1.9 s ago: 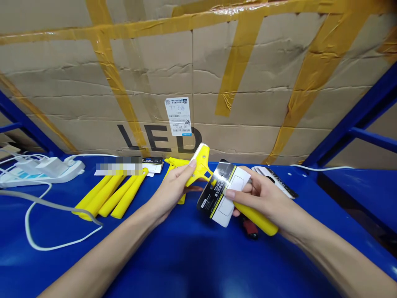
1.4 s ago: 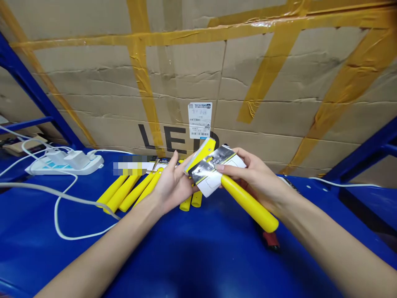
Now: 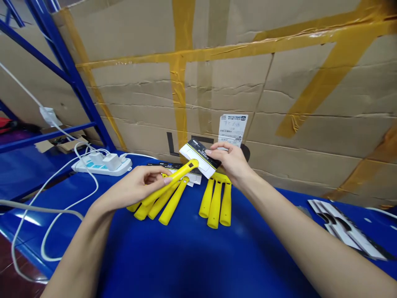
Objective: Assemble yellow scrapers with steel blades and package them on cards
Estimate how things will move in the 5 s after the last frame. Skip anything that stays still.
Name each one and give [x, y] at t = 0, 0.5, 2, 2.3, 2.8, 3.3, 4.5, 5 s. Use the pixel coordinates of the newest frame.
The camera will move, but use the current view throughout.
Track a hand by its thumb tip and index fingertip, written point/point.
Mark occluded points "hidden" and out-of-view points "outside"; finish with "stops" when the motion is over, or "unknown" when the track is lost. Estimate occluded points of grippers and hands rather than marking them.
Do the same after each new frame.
yellow scraper with blade: [175, 176] [169, 185] [174, 194] stops
black and white packaging card: [200, 157] [184, 163] [186, 171] stops
yellow scraper handle: [216, 197] [216, 197] [216, 197] [246, 215] [251, 220] [300, 216] [321, 224] [317, 220]
steel blade: hidden hidden hidden hidden hidden hidden [317, 225] [328, 218]
left hand: [175, 181]/[175, 183] [163, 185]/[159, 182] [226, 205]/[225, 198] [227, 208]/[226, 206] [230, 213]/[224, 193] [258, 202]/[252, 206] [294, 223]/[285, 213] [289, 218]/[284, 214]
right hand: [205, 152]/[212, 148] [186, 158]/[187, 156] [237, 199]/[231, 202] [233, 199]/[243, 208] [233, 200]/[246, 209] [258, 191]/[265, 205] [333, 232]/[321, 224] [328, 223]/[333, 223]

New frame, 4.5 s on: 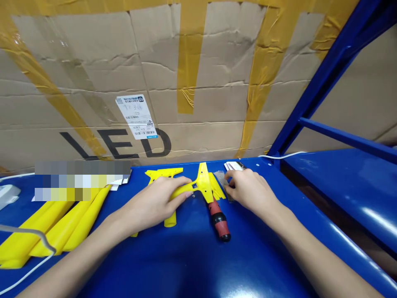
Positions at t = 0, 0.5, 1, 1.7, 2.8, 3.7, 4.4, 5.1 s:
yellow scraper handle: [181, 190] [178, 189] [176, 189] [180, 191] [181, 198] [172, 188] stops
steel blade: [223, 184] [220, 177] [208, 180] [203, 187] [205, 199] [196, 184] [196, 185] [197, 188]
yellow clamp plate: [216, 186] [216, 186] hidden hidden hidden [213, 184] [217, 171] [217, 172]
left hand: [193, 193]/[194, 185] [186, 190]/[191, 186] [182, 190]/[186, 186] [186, 194]/[189, 190] [188, 206]/[190, 194] [180, 192]/[183, 183] [180, 193]/[183, 185] [180, 196]/[183, 186]
right hand: [231, 185]/[226, 182] [220, 181]/[223, 180] [203, 181]/[208, 165] [197, 190]/[202, 166] [197, 191]/[203, 167] [219, 189]/[214, 181] [210, 175]/[218, 162] [211, 174]/[218, 163]

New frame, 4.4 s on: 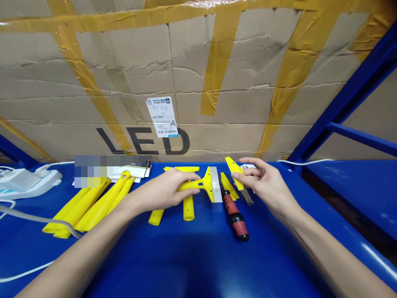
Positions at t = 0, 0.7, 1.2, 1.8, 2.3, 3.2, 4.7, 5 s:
yellow scraper handle: [188, 185] [189, 187] [191, 190] [194, 192] [183, 178] [181, 192] [179, 191] [167, 181]
steel blade: [216, 184] [217, 187] [217, 192] [227, 193] [211, 177] [208, 198] [214, 202] [197, 183]
yellow clamp plate: [235, 172] [236, 174] [221, 189] [220, 192] [205, 177] [202, 197] [207, 198] [193, 183]
left hand: [201, 190]/[203, 182] [201, 192]/[202, 184] [203, 195]/[204, 185] [205, 200]/[213, 183] [192, 183]/[202, 175] [187, 198]/[200, 192] [190, 198]/[203, 192] [179, 188]/[190, 181]
right hand: [231, 175]/[238, 164] [233, 175]/[238, 165] [217, 194]/[227, 185] [214, 201]/[216, 186] [221, 182]/[221, 181] [215, 184]/[217, 192] [216, 193]/[208, 192] [222, 193]/[218, 196]

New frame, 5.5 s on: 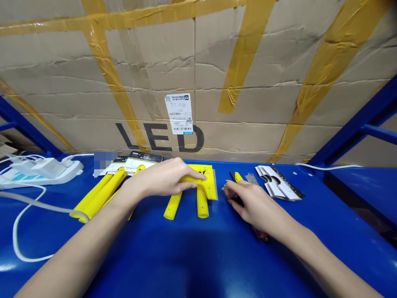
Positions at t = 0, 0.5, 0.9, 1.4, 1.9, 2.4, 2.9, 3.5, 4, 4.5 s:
yellow scraper handle: [186, 180] [191, 183] [189, 183] [190, 185] [193, 186] [193, 185] [194, 183] [199, 192] [213, 191] [212, 192]
steel blade: [215, 184] [219, 189] [217, 188] [218, 189] [220, 187] [218, 183] [220, 180] [233, 193] [241, 194] [240, 191]
yellow clamp plate: [210, 184] [214, 189] [212, 188] [213, 188] [214, 191] [214, 188] [216, 184] [226, 192] [234, 193] [234, 190]
left hand: [196, 186]/[207, 181] [198, 190]/[209, 184] [199, 189]/[209, 184] [199, 191]/[210, 185] [200, 192]/[211, 187] [201, 190]/[209, 183] [202, 188]/[211, 181] [210, 197]/[220, 190] [193, 198]/[236, 206] [194, 199]/[229, 204]
right hand: [233, 198]/[229, 200] [237, 199]/[228, 193] [243, 200]/[237, 201] [235, 196]/[235, 200] [228, 204]/[221, 211] [226, 202]/[223, 209] [226, 199]/[222, 204] [227, 187]/[227, 179] [231, 196]/[230, 186] [232, 192]/[228, 185]

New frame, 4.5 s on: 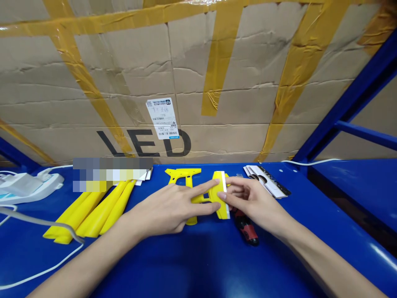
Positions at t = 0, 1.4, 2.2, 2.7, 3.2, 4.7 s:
yellow scraper handle: [197, 198] [167, 203] [169, 212] [169, 214] stops
steel blade: [225, 195] [192, 167] [196, 175] [198, 178] [198, 178] [194, 176]
left hand: [180, 206]/[216, 209] [180, 185]/[182, 170] [184, 193]/[183, 181] [186, 195]/[186, 183] [188, 197]/[188, 185] [184, 193]/[183, 182]
right hand: [216, 197]/[213, 189] [224, 189]/[217, 187] [220, 186]/[216, 190] [216, 185]/[213, 182] [207, 191]/[206, 194] [222, 199]/[219, 205]

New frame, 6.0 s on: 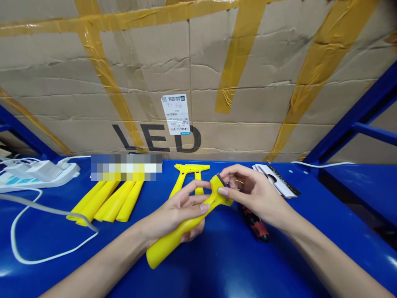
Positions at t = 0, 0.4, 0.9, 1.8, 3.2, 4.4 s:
yellow scraper handle: [193, 219] [193, 220] [194, 221] [170, 193] [179, 211] [178, 210]
steel blade: [223, 181] [223, 182] [225, 184] [191, 160] [204, 172] [203, 170]
red and black screwdriver: [254, 221] [254, 221] [254, 221] [252, 217] [272, 186] [259, 189]
left hand: [213, 205]/[212, 190] [214, 204]/[212, 190] [214, 208]/[213, 194] [185, 175]/[184, 164] [197, 188]/[193, 173] [196, 188]/[192, 174]
right hand: [217, 189]/[219, 178] [216, 191]/[217, 180] [215, 194]/[220, 186] [234, 195]/[242, 194] [274, 181]/[275, 177] [264, 177]/[262, 182]

